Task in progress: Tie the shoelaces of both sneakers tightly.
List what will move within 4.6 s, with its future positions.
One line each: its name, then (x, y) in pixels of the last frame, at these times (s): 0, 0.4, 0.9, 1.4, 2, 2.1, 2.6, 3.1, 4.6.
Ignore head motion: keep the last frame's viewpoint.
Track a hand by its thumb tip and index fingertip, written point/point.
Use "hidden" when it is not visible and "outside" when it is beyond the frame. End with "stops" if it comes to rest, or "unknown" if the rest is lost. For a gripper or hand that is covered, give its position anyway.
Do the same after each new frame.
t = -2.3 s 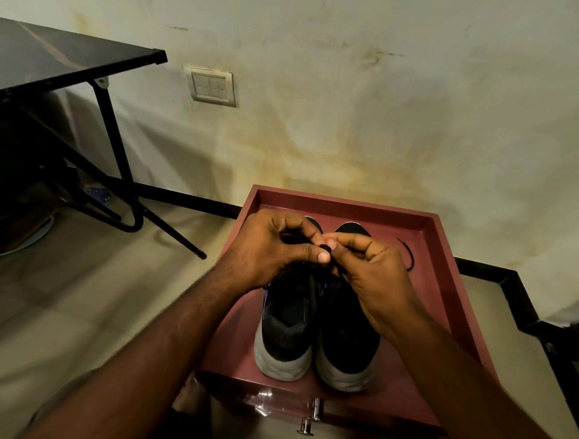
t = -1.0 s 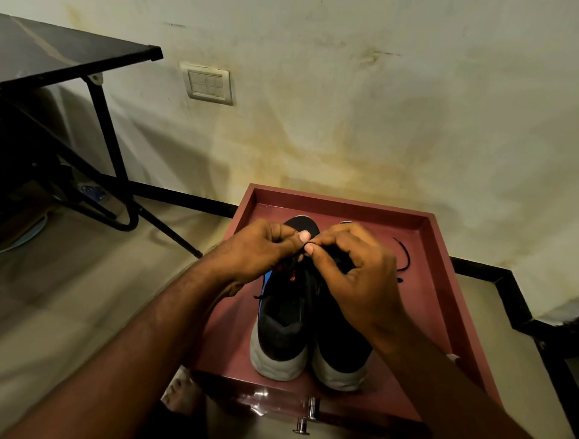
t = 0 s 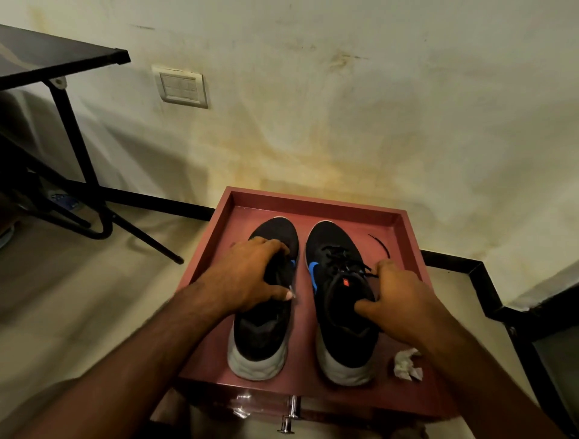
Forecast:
black sneaker with blue logo: (265, 300) (262, 297) (254, 288) stops
black sneaker with blue logo: (341, 301) (350, 296) (352, 300) (356, 304) (362, 312) stops
left hand: (293, 295)/(289, 246) (320, 266)/(317, 253) (355, 262)/(353, 258) (351, 248)/(349, 258) (348, 218)/(356, 214) (348, 216)/(355, 213) (362, 266)/(361, 244) (355, 271)/(357, 264) (341, 262)/(340, 264)
right hand: (359, 303)/(372, 282) (370, 262)/(399, 289) (368, 256)/(361, 266) (392, 233)/(373, 236) (341, 269)/(327, 264) (345, 262)/(333, 252) (364, 241)/(351, 256) (368, 253)/(354, 254) (446, 223)/(433, 221)

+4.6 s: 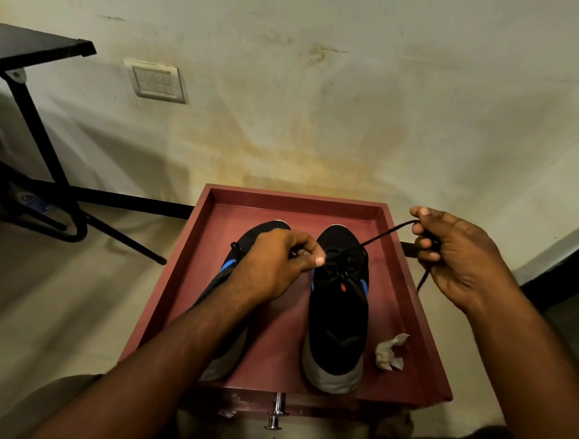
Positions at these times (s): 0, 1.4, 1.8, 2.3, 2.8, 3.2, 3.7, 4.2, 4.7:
left hand: (320, 257)/(320, 259) (333, 245)/(344, 246) (340, 261)/(332, 249) (336, 259)/(335, 249) (340, 258)/(336, 249) (337, 258)/(337, 247) (337, 257)/(348, 250) (333, 262)/(339, 263) (328, 254)/(332, 259)
right hand: (422, 215)/(410, 213) (373, 231)/(356, 248) (351, 248)/(356, 239) (349, 250)/(348, 243) (343, 254)/(344, 249) (342, 252)/(344, 245) (344, 258)/(345, 237) (343, 260)/(347, 255) (348, 258)/(351, 260)

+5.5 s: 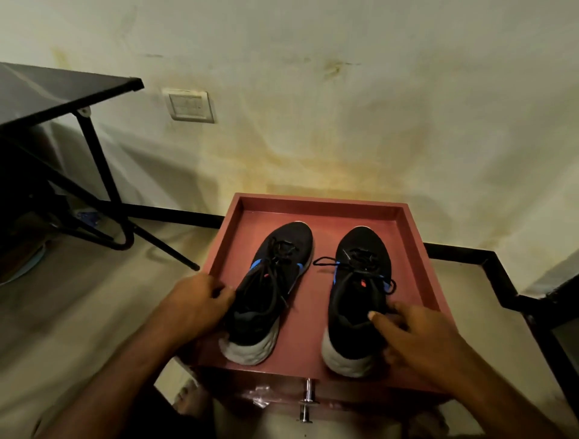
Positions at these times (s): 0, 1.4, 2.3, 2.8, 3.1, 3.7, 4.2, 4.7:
black sneaker with blue logo: (267, 291) (293, 264) (292, 266) (296, 269) (292, 267) (285, 273) (276, 249) (276, 267)
black sneaker with blue logo: (358, 300) (339, 268) (339, 267) (341, 269) (341, 269) (335, 272) (324, 263) (327, 268)
left hand: (230, 286)/(221, 310) (297, 299)/(291, 264) (300, 299)/(293, 271) (297, 289)/(281, 250) (299, 302)/(293, 257) (295, 310)/(292, 291) (281, 289)/(278, 274) (280, 303)/(279, 284)
right hand: (370, 313)/(375, 324) (335, 314)/(345, 296) (339, 314)/(341, 292) (426, 353)/(417, 348) (387, 308)/(380, 279) (328, 319)/(341, 308) (318, 293)/(328, 280) (314, 298)/(324, 287)

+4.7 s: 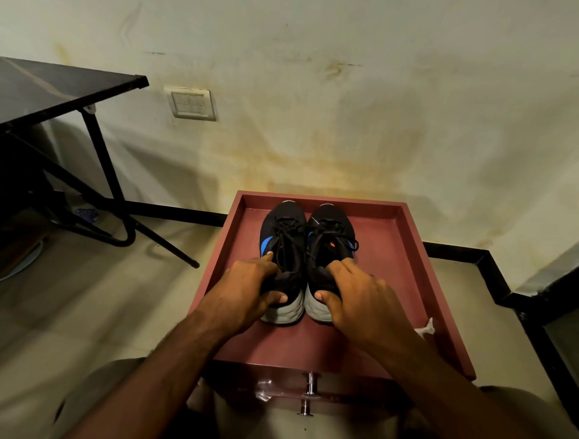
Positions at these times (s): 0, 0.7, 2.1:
black sneaker with blue logo: (282, 261) (291, 261) (292, 240)
black sneaker with blue logo: (329, 262) (337, 262) (339, 238)
left hand: (284, 296)/(283, 279) (303, 303)/(284, 238) (283, 295)/(290, 275)
right hand: (317, 292)/(327, 281) (327, 299)/(342, 251) (335, 283)/(349, 260)

